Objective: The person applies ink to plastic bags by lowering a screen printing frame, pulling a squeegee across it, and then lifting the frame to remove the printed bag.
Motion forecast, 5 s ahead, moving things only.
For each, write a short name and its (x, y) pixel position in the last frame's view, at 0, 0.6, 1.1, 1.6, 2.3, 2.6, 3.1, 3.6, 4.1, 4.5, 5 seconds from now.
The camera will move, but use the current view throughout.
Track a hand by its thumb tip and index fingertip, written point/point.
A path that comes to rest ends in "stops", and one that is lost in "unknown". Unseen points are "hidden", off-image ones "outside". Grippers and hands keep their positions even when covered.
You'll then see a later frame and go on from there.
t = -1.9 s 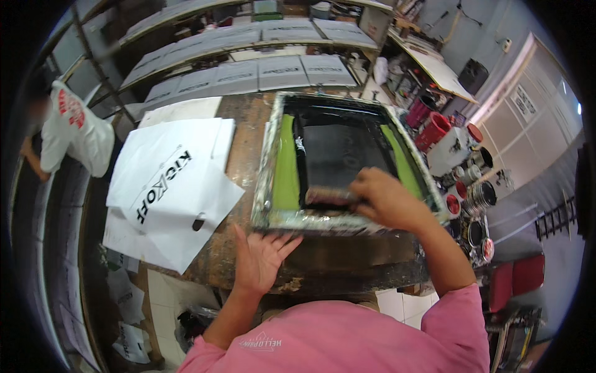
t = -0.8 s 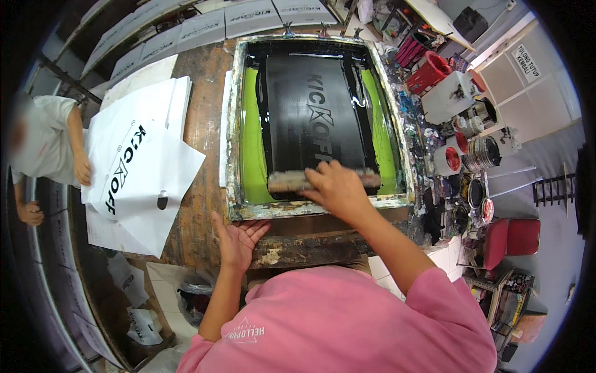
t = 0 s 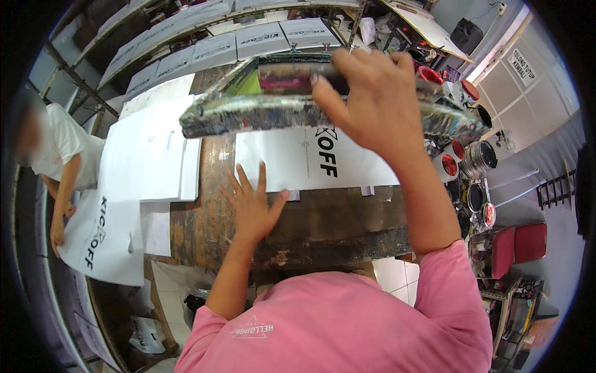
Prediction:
screen printing frame: (326, 93) (308, 30) (327, 62) (313, 66) (322, 136) (321, 139) (321, 138) (333, 126) (327, 69) (322, 30) (325, 67)
wooden squeegee: (345, 82) (317, 9) (342, 33) (335, 44) (329, 200) (319, 132) (318, 121) (351, 164) (354, 42) (341, 4) (356, 40)
white plastic bag: (315, 157) (318, 128) (305, 134) (187, 188) (166, 179) (166, 179) (166, 179) (166, 179) (166, 179) (166, 179) hidden
white plastic bag: hidden hidden (239, 141) (239, 141) (239, 141) (239, 141) (239, 141) (239, 141) (239, 141) (320, 134) (238, 157)
left hand: (282, 196)/(259, 167) (304, 203)/(266, 179) (225, 157)/(215, 140) (118, 183)/(108, 165) (228, 217)/(260, 215) (230, 225)/(254, 224) (230, 221)/(253, 215) (201, 219)/(243, 193) (286, 198)/(256, 173) (279, 155)/(260, 138) (156, 170)/(148, 155)
right hand: (322, 87)/(343, 72) (318, 1)/(351, 20) (324, 33)/(346, 28) (326, 44)/(345, 34) (313, 212)/(316, 193) (305, 143)/(309, 128) (300, 125)/(312, 120) (326, 171)/(339, 153) (321, 41)/(351, 40) (316, 1)/(351, 11) (318, 35)/(350, 38)

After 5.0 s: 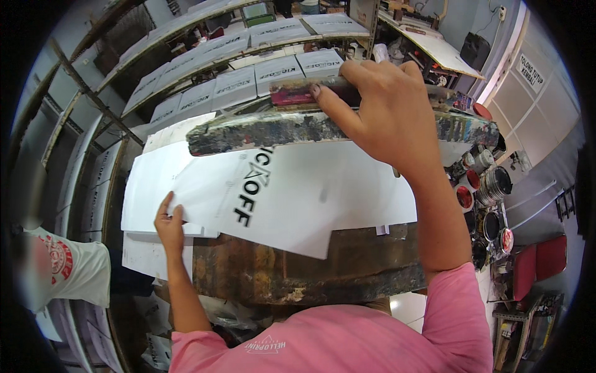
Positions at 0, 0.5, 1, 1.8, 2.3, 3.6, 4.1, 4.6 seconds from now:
screen printing frame: (331, 124) (333, 133) (336, 176) (339, 181) (340, 179) (364, 118) (360, 136) (352, 162)
wooden squeegee: (359, 93) (362, 107) (346, 186) (341, 178) (349, 229) (356, 88) (356, 109) (355, 174)
white plastic bag: (259, 196) (195, 191) (195, 193) (195, 193) (195, 193) hidden hidden hidden
white plastic bag: (368, 191) (368, 191) (368, 191) (368, 191) (368, 191) (329, 185) (237, 199) (187, 194)
left hand: (179, 207)/(171, 192) (164, 191)/(147, 179) (249, 254)/(276, 250) (249, 258)/(272, 259) (254, 250)/(277, 247) (263, 196)/(256, 183) (158, 210)/(154, 199) (225, 234)/(249, 204)
right hand: (321, 93)/(354, 89) (326, 112)/(348, 82) (342, 193)/(337, 179) (326, 189)/(329, 173) (332, 239)/(341, 224) (317, 86)/(347, 78) (317, 118)/(344, 97) (324, 190)/(343, 153)

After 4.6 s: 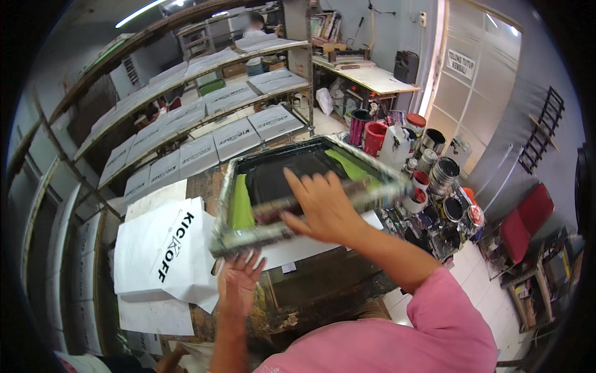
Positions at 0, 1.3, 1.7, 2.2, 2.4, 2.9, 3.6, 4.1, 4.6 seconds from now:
screen printing frame: (303, 191) (300, 210) (302, 205) (279, 164) (270, 151) (270, 149) (276, 156) (275, 164) (286, 198)
wooden squeegee: (307, 200) (311, 227) (327, 237) (297, 139) (288, 124) (286, 120) (294, 129) (294, 142) (314, 195)
white plastic bag: (298, 249) (298, 249) (298, 249) (298, 249) (298, 249) (298, 249) (277, 215) (202, 276) (181, 275)
left hand: (216, 272)/(231, 248) (246, 297)/(269, 292) (224, 296)/(257, 277) (290, 275)/(258, 260) (293, 276)/(257, 262) (284, 266)/(253, 258) (224, 248)/(218, 237) (137, 284)/(131, 273) (219, 277)/(242, 250)
right hand: (287, 217)/(295, 186) (298, 235)/(306, 227) (311, 252)/(314, 233) (277, 146)/(292, 134) (269, 129)/(291, 122) (267, 124)/(288, 118) (274, 134)/(292, 123) (281, 145)/(299, 136) (305, 206)/(302, 180)

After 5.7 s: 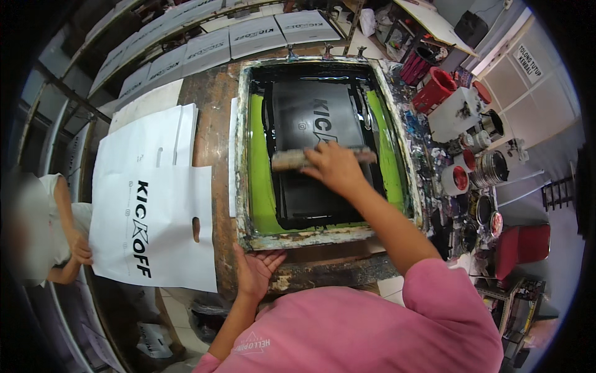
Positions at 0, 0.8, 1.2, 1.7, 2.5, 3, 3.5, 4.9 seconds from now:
screen printing frame: (324, 149) (329, 149) (321, 136) (319, 78) (318, 59) (323, 80) (328, 153) (339, 153)
wooden squeegee: (323, 159) (339, 210) (354, 125) (346, 34) (337, 17) (353, 36) (338, 220) (349, 206)
white plastic bag: (233, 159) (233, 159) (233, 159) (318, 148) (252, 157) (162, 180) (153, 191) (153, 191)
left hand: (232, 242)/(263, 236) (224, 237)/(263, 226) (288, 228)/(252, 185) (301, 215)/(261, 189) (157, 191)/(152, 175) (98, 189)/(92, 179) (223, 234)/(266, 227) (200, 255)/(252, 235)
right hand: (304, 168)/(307, 150) (319, 223)/(329, 205) (328, 137)/(347, 110) (325, 31)/(350, 22) (327, 15)/(354, 16) (326, 35)/outside (321, 232)/(325, 212) (326, 216)/(335, 197)

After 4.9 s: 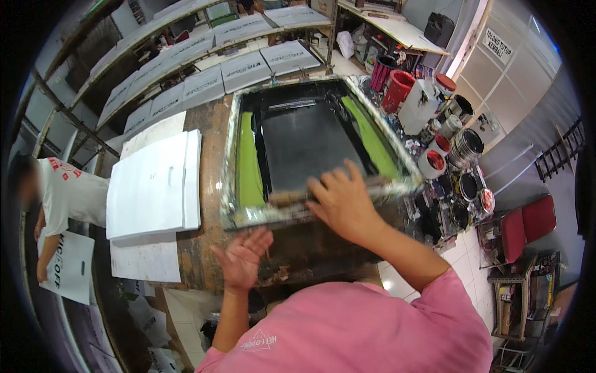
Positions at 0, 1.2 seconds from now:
left hand: (205, 247)/(249, 227) (256, 171)/(243, 158)

